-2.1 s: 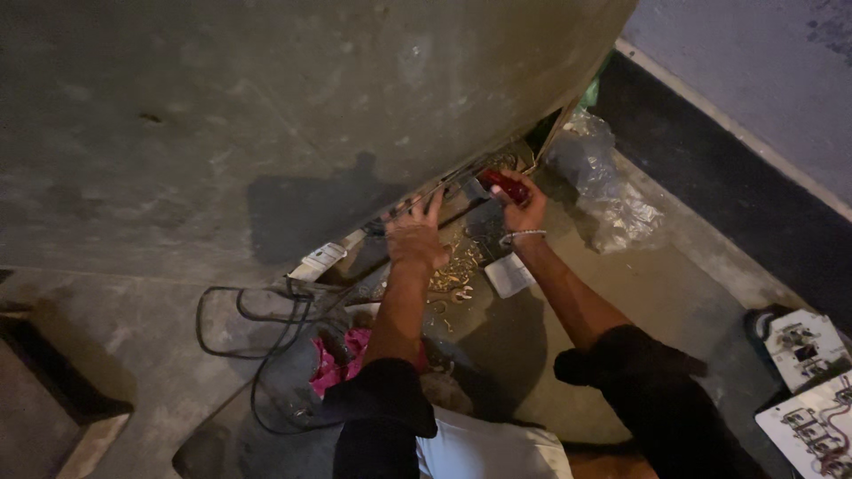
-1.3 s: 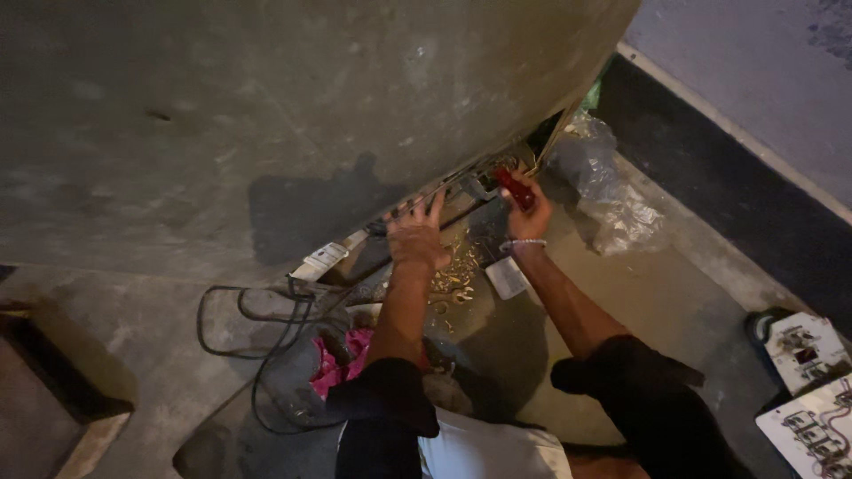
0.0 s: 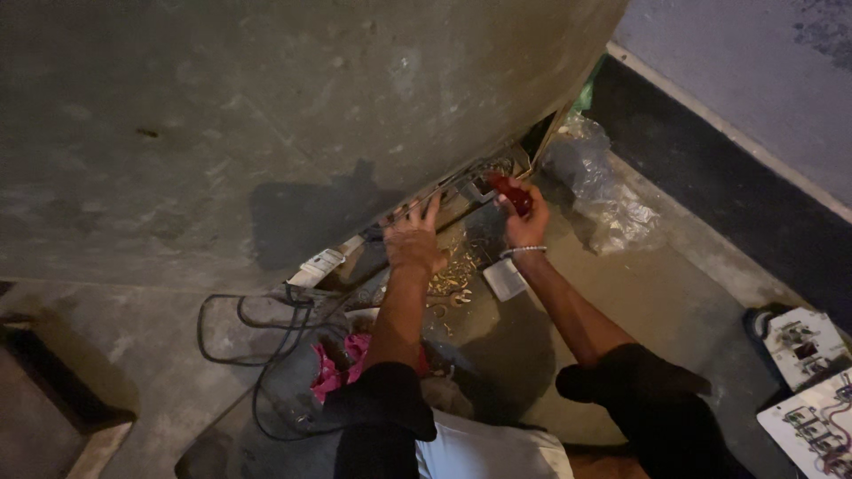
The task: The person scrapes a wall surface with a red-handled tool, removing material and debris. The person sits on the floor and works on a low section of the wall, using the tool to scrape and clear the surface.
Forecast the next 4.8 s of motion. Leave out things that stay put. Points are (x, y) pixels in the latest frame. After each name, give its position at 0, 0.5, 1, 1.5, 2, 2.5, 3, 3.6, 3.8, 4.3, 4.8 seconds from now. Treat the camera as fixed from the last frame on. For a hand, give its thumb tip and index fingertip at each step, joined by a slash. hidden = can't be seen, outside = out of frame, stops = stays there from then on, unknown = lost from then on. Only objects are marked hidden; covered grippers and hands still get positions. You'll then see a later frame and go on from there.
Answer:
red-handled screwdriver: (507, 190) (507, 187) (509, 189) (519, 191) (511, 198) (528, 194) (519, 195) (507, 188) (523, 183) stops
right hand: (502, 196)/(512, 188) (500, 195)/(508, 182) (502, 192)/(510, 180) (511, 197)/(524, 186) (514, 205)/(525, 193) (524, 200)/(536, 185) (516, 200)/(528, 189) (512, 197)/(522, 182) stops

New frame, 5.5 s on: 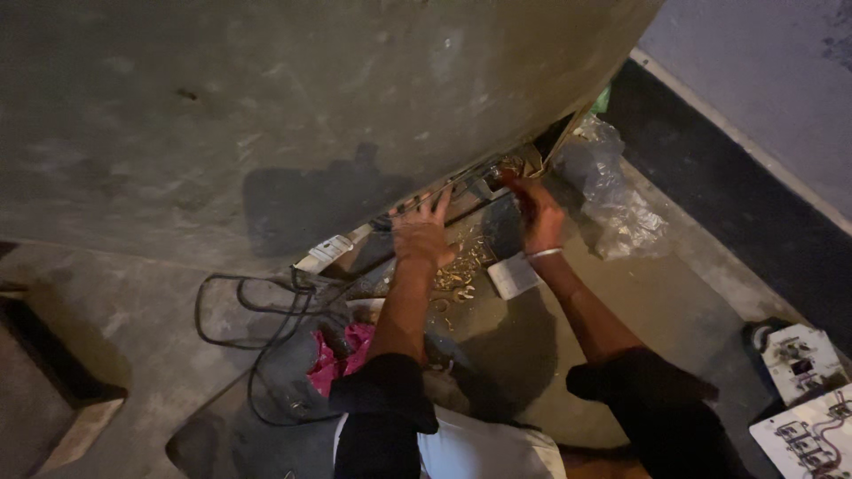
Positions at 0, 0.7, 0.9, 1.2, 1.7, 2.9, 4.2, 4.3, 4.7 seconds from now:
red-handled screwdriver: (515, 185) (528, 160) (526, 155) (538, 153) (558, 154) (552, 170) (538, 183) stops
right hand: (524, 198)/(516, 181) (528, 169)/(535, 152) (520, 164)/(524, 151) (533, 162)/(548, 144) (555, 165)/(561, 147) (554, 177)/(560, 164) (535, 184)/(546, 177) (537, 191)/(547, 179) (545, 194)/(534, 181)

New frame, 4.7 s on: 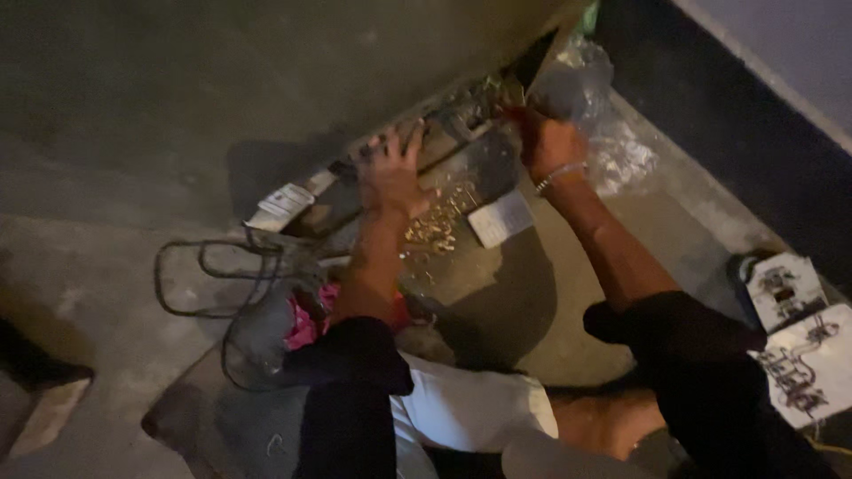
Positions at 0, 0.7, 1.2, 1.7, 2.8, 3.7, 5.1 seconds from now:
red-handled screwdriver: (519, 120) (495, 101) (496, 103) (497, 110) (497, 128) (497, 131) (465, 145)
right hand: (525, 128)/(513, 114) (494, 110)/(506, 108) (497, 114)/(506, 113) (501, 134)/(507, 133) (497, 143)/(515, 139) (497, 148)/(522, 136) (456, 171)/(478, 144)

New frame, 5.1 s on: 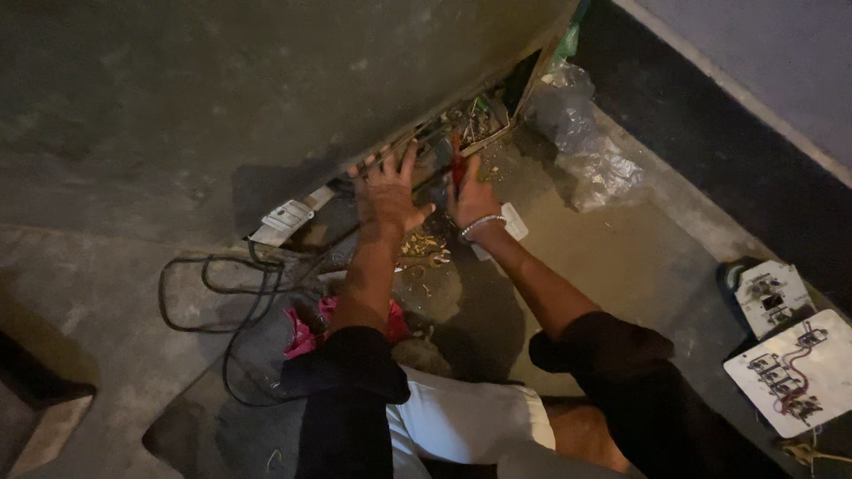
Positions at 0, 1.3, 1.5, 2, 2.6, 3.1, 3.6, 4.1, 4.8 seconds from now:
red-handled screwdriver: (458, 162) (473, 146) (470, 145) (473, 146) (496, 146) (498, 120) (506, 115) (531, 112) (518, 105)
right hand: (450, 186)/(471, 161) (474, 136)/(480, 138) (477, 140)/(476, 143) (479, 142)/(465, 143) (500, 138)/(497, 141) (496, 124)/(501, 123) (502, 128)/(517, 125) (521, 128)/(536, 125) (510, 119)/(536, 115)

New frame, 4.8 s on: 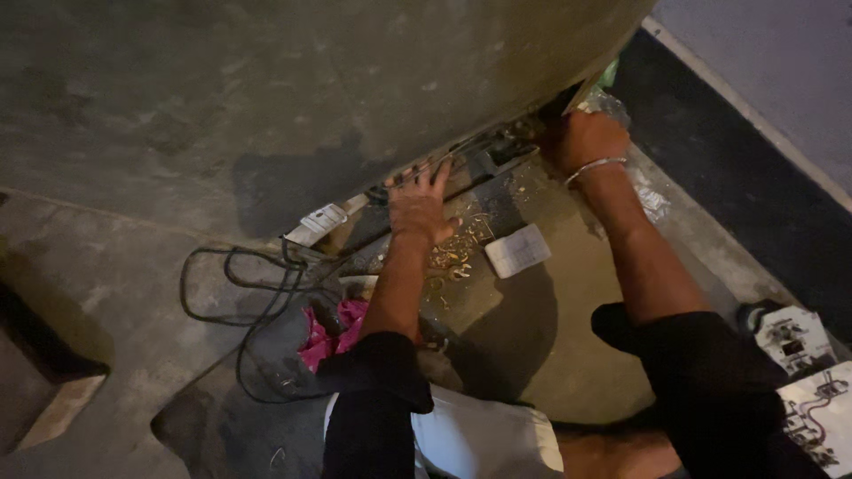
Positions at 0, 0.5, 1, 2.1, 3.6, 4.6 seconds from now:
red-handled screwdriver: (552, 130) (563, 126) (571, 139) (559, 133) (565, 121) (571, 109)
right hand: (543, 143)/(569, 141) (559, 136)/(588, 127) (568, 134)/(601, 125) (563, 130)/(582, 123) (562, 133)/(577, 114) (565, 130)/(580, 105)

